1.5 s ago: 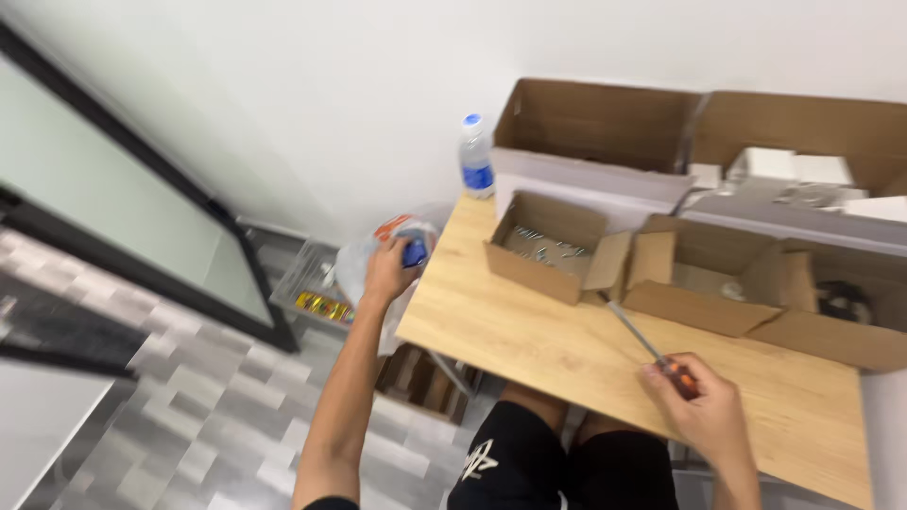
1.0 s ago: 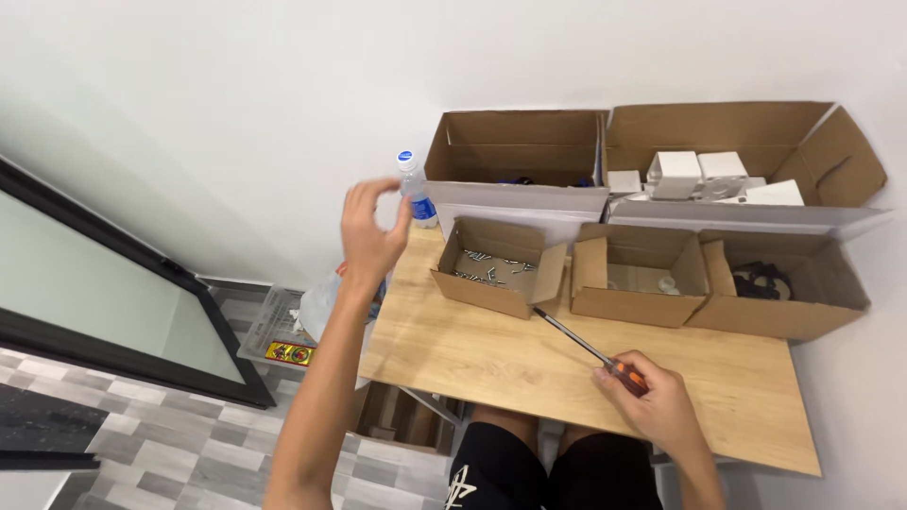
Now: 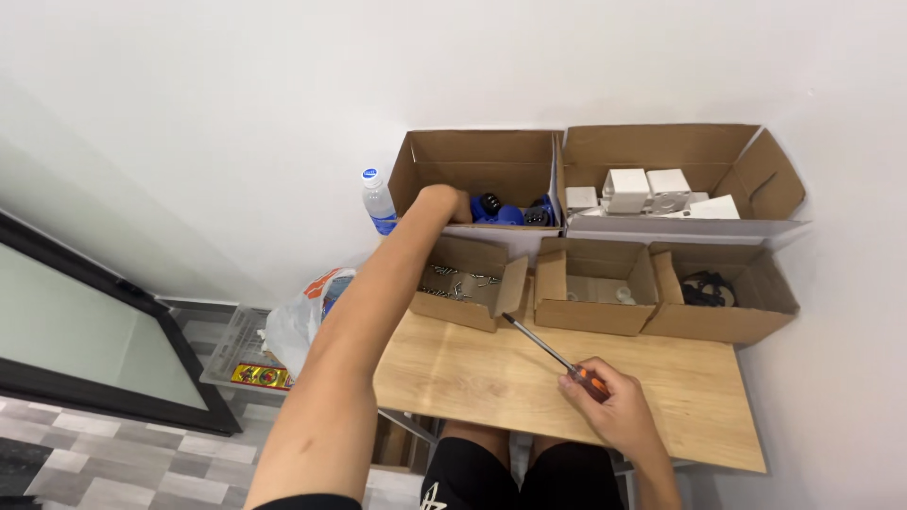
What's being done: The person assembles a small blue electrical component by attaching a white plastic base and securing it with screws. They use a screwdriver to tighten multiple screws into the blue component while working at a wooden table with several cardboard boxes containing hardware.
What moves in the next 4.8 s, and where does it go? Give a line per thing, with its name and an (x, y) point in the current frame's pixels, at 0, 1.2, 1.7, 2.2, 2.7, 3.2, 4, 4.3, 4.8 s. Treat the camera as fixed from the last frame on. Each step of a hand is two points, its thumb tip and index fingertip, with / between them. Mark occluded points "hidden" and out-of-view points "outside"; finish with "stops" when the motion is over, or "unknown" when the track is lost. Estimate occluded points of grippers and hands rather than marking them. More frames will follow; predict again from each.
orange-handled screwdriver: (560, 360) (543, 371) (561, 367) (571, 365) (584, 358) stops
blue socket cover with black core: hidden (442, 310) (452, 337) (472, 359) (486, 370) (490, 374) (521, 386) stops
black rubber gasket: hidden hidden hidden hidden hidden hidden (542, 359) (530, 368) (521, 381)
left hand: (463, 223)/(460, 220) (459, 332)/(439, 288) (463, 358)/(442, 321) (476, 379)/(466, 339) (489, 382)/(490, 350) (498, 391)/(492, 356) (523, 408)/(516, 360) stops
right hand: (562, 381)/(571, 391) (555, 392)/(562, 379) (581, 379)/(587, 363) (592, 376)/(600, 359) (704, 281)/(708, 279) (736, 279)/(722, 278) (565, 366)/(560, 364) (548, 381)/(540, 379) (546, 391)/(538, 391)

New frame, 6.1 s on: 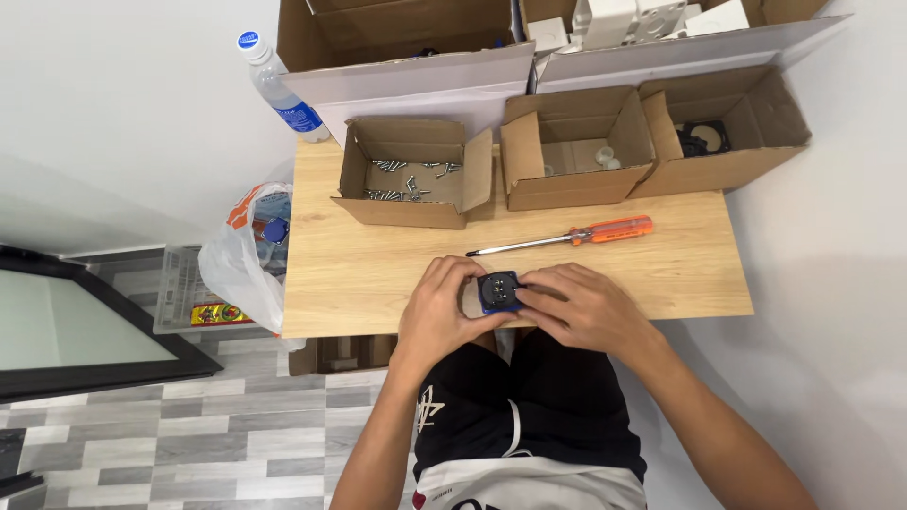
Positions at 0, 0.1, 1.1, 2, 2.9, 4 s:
left hand: (508, 318)/(483, 276) (508, 319)/(483, 277) (493, 315)/(490, 316) (487, 309)/(485, 295) (490, 279)/(490, 271) (520, 299)/(518, 262)
right hand: (527, 307)/(517, 297) (525, 307)/(517, 296) (532, 306)/(519, 302) (530, 289)/(513, 273) (521, 270)/(517, 264) (522, 281)/(522, 272)

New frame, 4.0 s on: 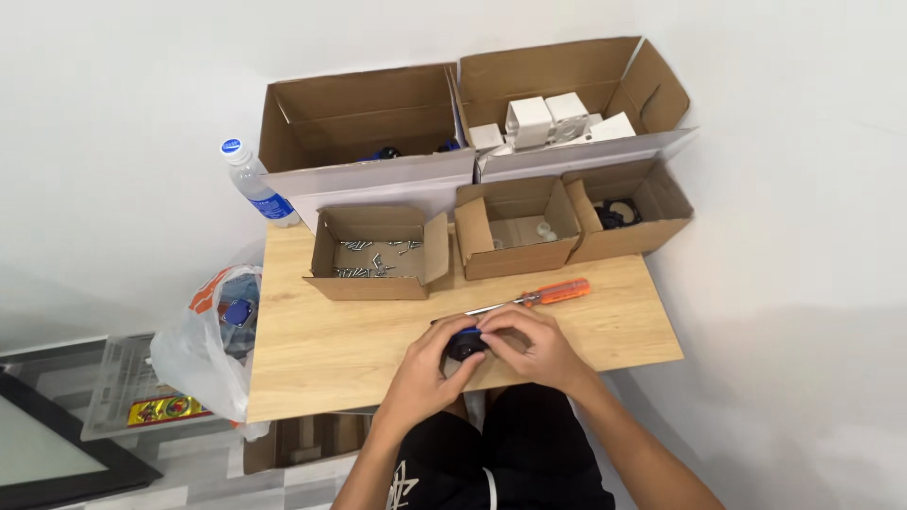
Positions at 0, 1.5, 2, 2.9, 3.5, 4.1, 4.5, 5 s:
blue socket cover with black core: (466, 343) (434, 352) (434, 336) (422, 331) (454, 333) (473, 334) (488, 334) (491, 339)
black rubber gasket: (466, 346) (437, 353) (437, 336) (425, 329) (458, 330) hidden hidden hidden
white plastic base: (529, 122) (519, 85) (513, 300) (489, 339) (492, 340) (497, 340) stops
left hand: (482, 354)/(477, 321) (470, 355)/(453, 326) (456, 352)/(433, 301) (421, 353)/(418, 296) (470, 361)/(447, 303) (488, 359)/(466, 299) (497, 361)/(486, 304) (499, 364)/(492, 316)
right hand: (482, 338)/(481, 330) (529, 105)/(523, 84) (517, 329)/(533, 262) (487, 367)/(485, 315) stops

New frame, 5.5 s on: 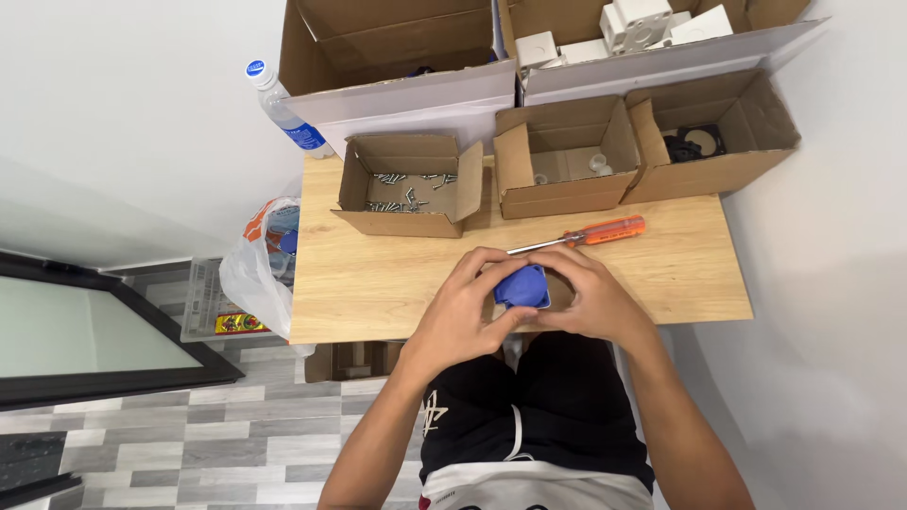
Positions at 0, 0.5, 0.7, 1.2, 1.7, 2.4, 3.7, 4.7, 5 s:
white plastic base: (530, 295) (530, 293) (529, 294) (526, 293) (527, 291) (521, 290) (522, 291) (519, 298) (510, 280)
left hand: (527, 312)/(526, 262) (532, 312)/(530, 261) (530, 311)/(528, 259) (528, 314)/(525, 260) (524, 308)/(520, 256) (527, 307)/(527, 270) (509, 311)/(526, 265) (535, 327)/(515, 282) (529, 299)/(497, 269)
right hand: (525, 316)/(522, 262) (524, 318)/(527, 256) (519, 312)/(515, 267) (523, 307)/(514, 273) (520, 308)/(511, 272) (562, 216)/(544, 180) (554, 172)/(550, 167) (562, 277)/(561, 252) (562, 275)/(562, 252)

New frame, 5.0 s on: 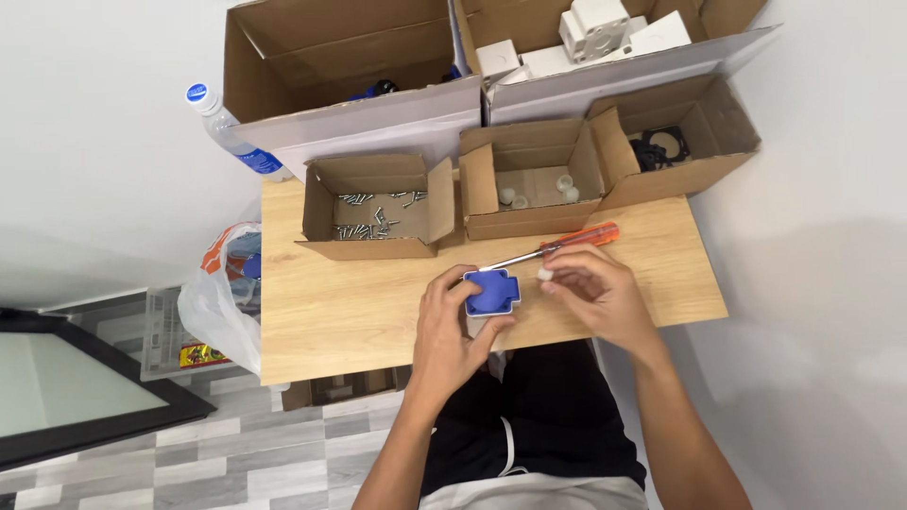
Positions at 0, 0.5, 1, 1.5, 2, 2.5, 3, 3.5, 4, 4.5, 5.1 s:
blue socket cover with black core: (492, 292) (491, 290) (488, 291) (488, 294) (485, 296) (480, 293) (489, 302) (481, 296) (479, 300) (449, 300) (449, 300)
white plastic base: (492, 300) (491, 300) (490, 300) (490, 304) (486, 305) (486, 304) (490, 309) (484, 306) (481, 308) (452, 313) (452, 313)
small white threaded plug: (544, 273) (535, 285) (525, 293) (521, 296) (519, 296) (517, 294) (523, 299) (515, 295) (510, 302) (481, 308) hidden
left hand: (513, 318)/(478, 291) (511, 316)/(496, 272) (509, 317)/(489, 272) (507, 319)/(489, 274) (504, 319)/(483, 275) (504, 320)/(476, 276) (510, 327)/(490, 286) (501, 321)/(476, 279) (499, 327)/(475, 284) (471, 331)/(445, 277) (377, 280)/(353, 256)
right hand: (544, 290)/(541, 266) (537, 296)/(531, 274) (527, 300)/(521, 289) (523, 302)/(518, 290) (520, 293)/(519, 292) (524, 298)/(514, 287) (525, 288)/(524, 296) (523, 299)/(513, 281) (536, 286)/(530, 264) (554, 266)/(553, 241) (567, 280)/(568, 262)

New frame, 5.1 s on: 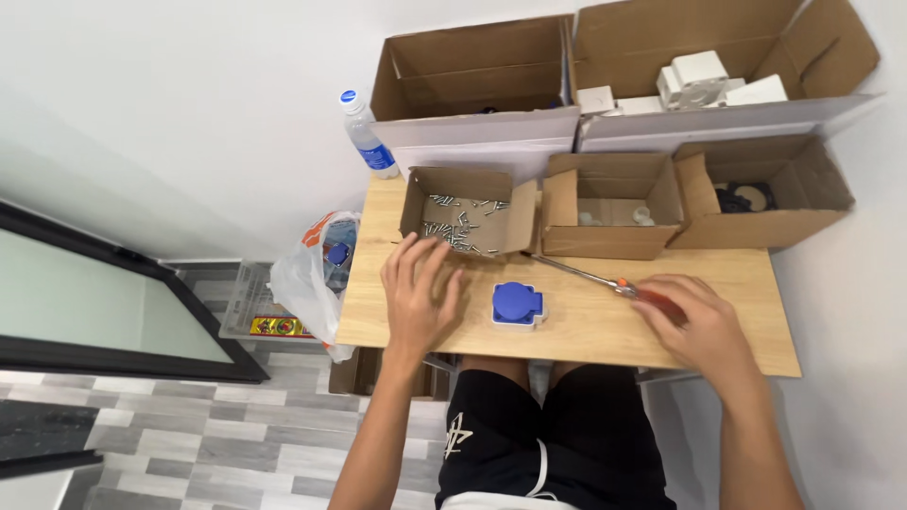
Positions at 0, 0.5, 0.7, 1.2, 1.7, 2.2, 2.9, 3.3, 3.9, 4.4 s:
orange-handled screwdriver: (611, 283) (709, 263) (603, 229) (518, 214) (515, 215) (626, 277) (634, 305) (639, 307) (633, 306) (627, 312)
small metal screw: hidden hidden hidden hidden hidden (481, 268) (491, 300) (488, 301) stops
left hand: (460, 271)/(447, 244) (451, 268)/(445, 247) (450, 268)/(444, 248) (448, 268)/(446, 247) (450, 268)/(448, 246) (448, 292)/(435, 265) (480, 302)/(499, 288) (483, 301)/(486, 296) stops
right hand: (636, 305)/(640, 288) (800, 285)/(790, 264) (659, 240)/(723, 228) (531, 215)/(557, 201) (524, 211)/(540, 192) (697, 271)/(741, 261) (701, 300)/(728, 289) (711, 301)/(736, 292) (703, 301)/(734, 292) (692, 324)/(730, 299)

